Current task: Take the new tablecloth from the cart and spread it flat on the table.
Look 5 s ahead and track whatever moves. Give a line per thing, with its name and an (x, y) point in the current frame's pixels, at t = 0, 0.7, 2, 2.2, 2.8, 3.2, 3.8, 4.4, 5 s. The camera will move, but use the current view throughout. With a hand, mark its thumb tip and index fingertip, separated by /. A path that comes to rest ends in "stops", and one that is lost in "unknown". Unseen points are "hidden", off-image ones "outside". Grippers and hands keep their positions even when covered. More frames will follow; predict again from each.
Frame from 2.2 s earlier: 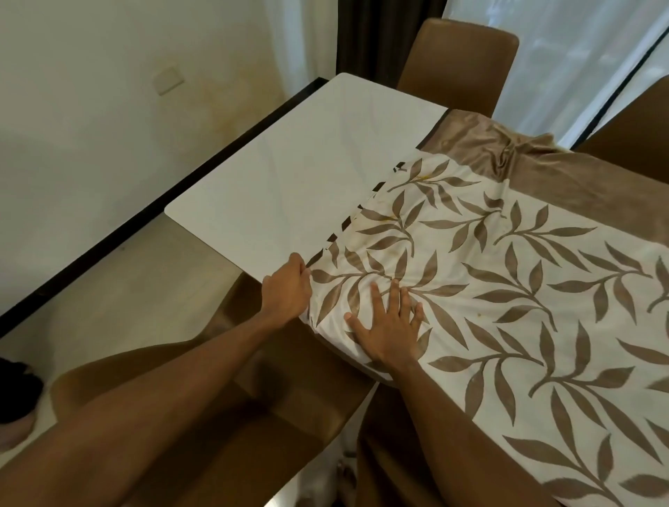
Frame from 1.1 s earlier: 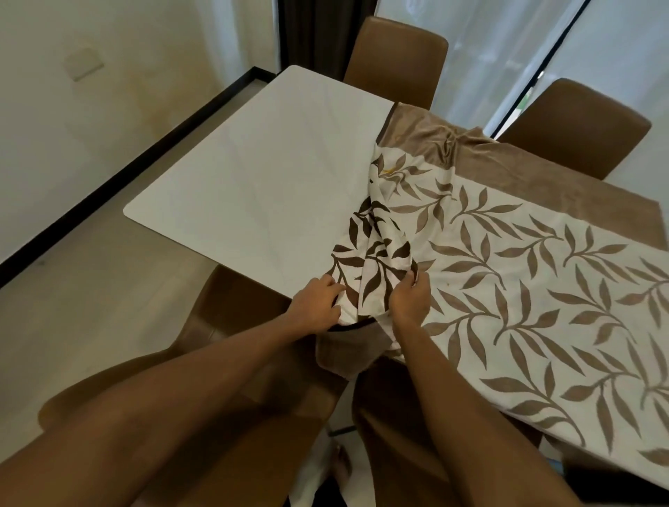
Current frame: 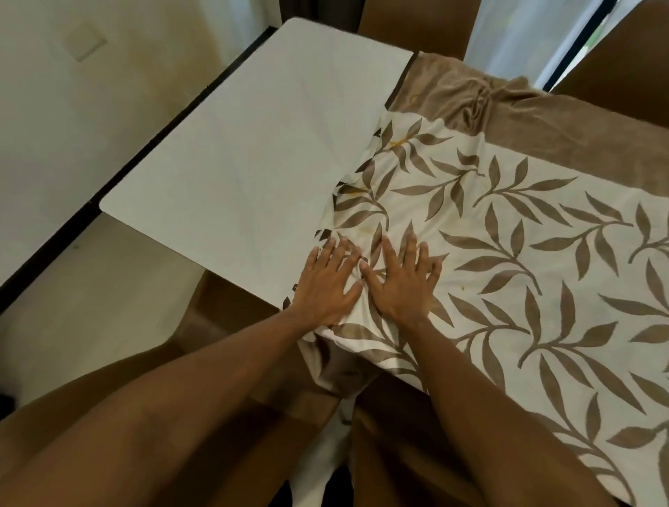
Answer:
brown and cream leaf-patterned tablecloth: (523, 256) (367, 238) (274, 178) (257, 166) (270, 170) (301, 178) (305, 117) (311, 104) (319, 116)
left hand: (361, 281)/(356, 248) (224, 229)/(222, 199) (159, 165)/(162, 141) (148, 157)/(152, 136) (208, 101)/(222, 92) (268, 75)/(276, 65) (285, 36)/(294, 26) (301, 24)/(304, 13) (313, 19)/(316, 26)
right hand: (366, 265)/(389, 238) (229, 223)/(268, 197) (170, 158)/(206, 142) (163, 145)/(202, 133) (219, 107)/(239, 107) (268, 85)/(293, 85) (296, 45)/(314, 50) (302, 26)/(331, 28) (324, 42)/(348, 43)

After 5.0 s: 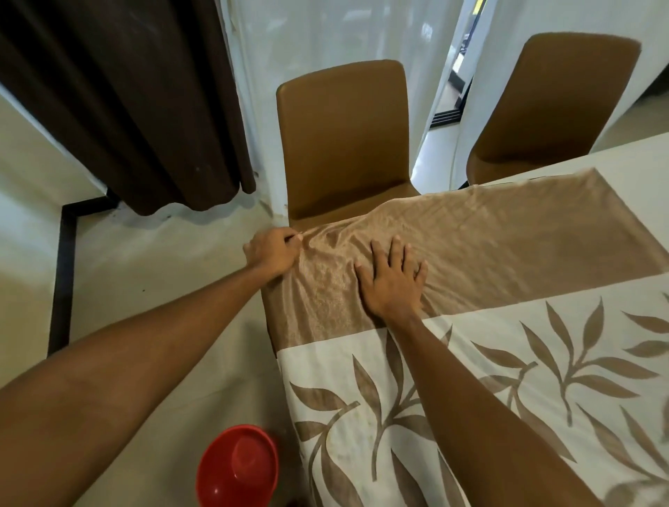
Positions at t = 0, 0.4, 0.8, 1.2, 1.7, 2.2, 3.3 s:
brown and cream leaf-patterned tablecloth: (481, 371) (480, 364) (473, 361) (499, 384) (524, 429) (581, 490) outside
left hand: (295, 234)/(295, 235) (281, 226)/(280, 234) (332, 249)/(325, 227) (348, 266)/(331, 239) (512, 406)/(487, 360) outside/(618, 472) outside
right hand: (361, 262)/(378, 239) (351, 257)/(372, 233) (355, 251)/(371, 227) (460, 312)/(479, 295) (525, 412)/(517, 369) outside outside

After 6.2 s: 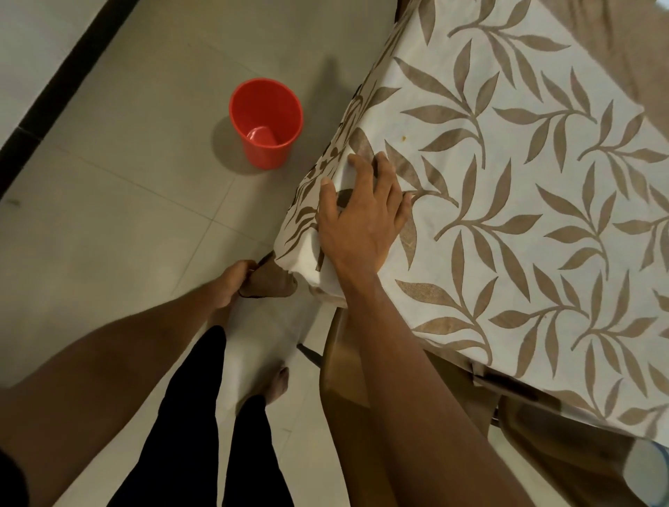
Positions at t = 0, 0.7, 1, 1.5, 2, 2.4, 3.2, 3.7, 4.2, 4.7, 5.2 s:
brown and cream leaf-patterned tablecloth: (512, 199) (496, 193) (538, 239) (619, 267) (630, 251) (615, 251) (593, 193) (587, 187) (563, 200) (572, 134) (567, 104)
right hand: (331, 182)/(353, 161) (328, 183)/(356, 157) (321, 173)/(348, 158) (334, 230)/(309, 249) (634, 211)/(632, 179) (454, 278)/(466, 249) (627, 256)/(644, 260) (562, 229)/(572, 228) (492, 118)/(491, 104) (568, 25)/(579, 11) outside

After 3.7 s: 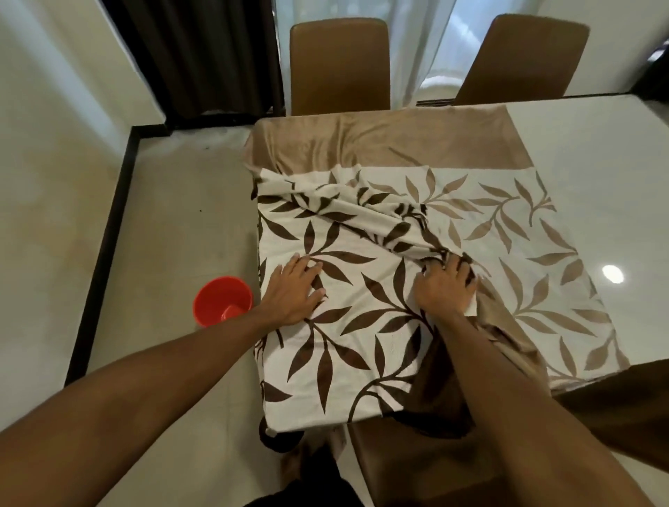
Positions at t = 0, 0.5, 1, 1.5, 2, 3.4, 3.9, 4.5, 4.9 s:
brown and cream leaf-patterned tablecloth: (413, 246) (415, 254) (391, 215) (378, 199) (380, 205) (389, 243) (408, 255) (413, 249) (436, 260)
left hand: (324, 289)/(319, 262) (318, 235)/(312, 224) (309, 172)/(307, 164) (330, 137)/(327, 126) (338, 140)/(334, 126) (423, 265)/(419, 244) (458, 320)/(447, 288) stops
right hand: (424, 274)/(435, 265) (337, 243)/(332, 234) (344, 168)/(345, 158) (373, 111)/(386, 106) (413, 127)/(422, 120) (442, 273)/(441, 260) (551, 334)/(550, 317) (562, 335)/(569, 318) (579, 333)/(571, 318)

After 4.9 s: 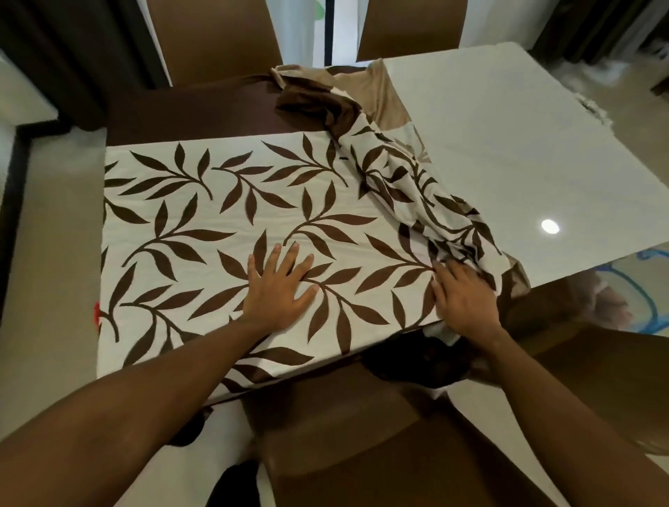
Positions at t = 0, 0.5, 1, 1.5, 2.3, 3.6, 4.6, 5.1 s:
brown and cream leaf-patterned tablecloth: (293, 225) (344, 236) (362, 234) (381, 234) (464, 225) (469, 219) (520, 168) (525, 170)
left hand: (315, 285)/(311, 256) (408, 306)/(383, 286) (468, 268)/(442, 250) (470, 268)/(441, 248) (503, 262)/(474, 247) (511, 222)/(495, 233) (541, 134)/(516, 132) (590, 133)/(564, 127)
right hand: (436, 279)/(437, 266) (479, 306)/(470, 281) (491, 287)/(485, 282) (552, 219)/(546, 209) (609, 212)/(591, 210) (563, 163)/(553, 154) (566, 112)/(563, 122) (560, 104)/(551, 102)

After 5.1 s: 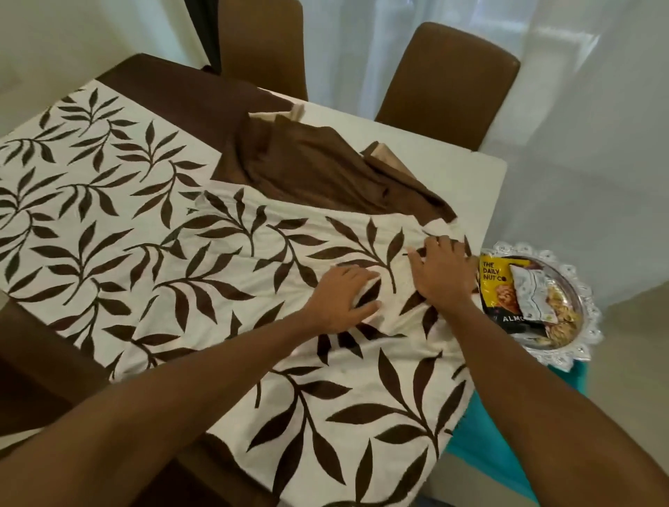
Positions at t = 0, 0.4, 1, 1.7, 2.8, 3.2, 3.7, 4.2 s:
brown and cream leaf-patterned tablecloth: (230, 267) (227, 268) (229, 257) (307, 235) (327, 219) (330, 212) (327, 213) (309, 226)
left hand: (379, 300)/(377, 275) (334, 280)/(332, 258) (341, 252)/(337, 228) (430, 196)/(421, 183) (418, 151)/(401, 135) (424, 135)/(397, 125) (427, 156)/(417, 140) (427, 208)/(422, 188)
right hand: (416, 250)/(431, 246) (390, 269)/(403, 256) (402, 225)/(412, 218) (446, 175)/(458, 164) (462, 166)/(484, 158) (458, 157)/(475, 147) (460, 154)/(481, 145) (450, 190)/(466, 177)

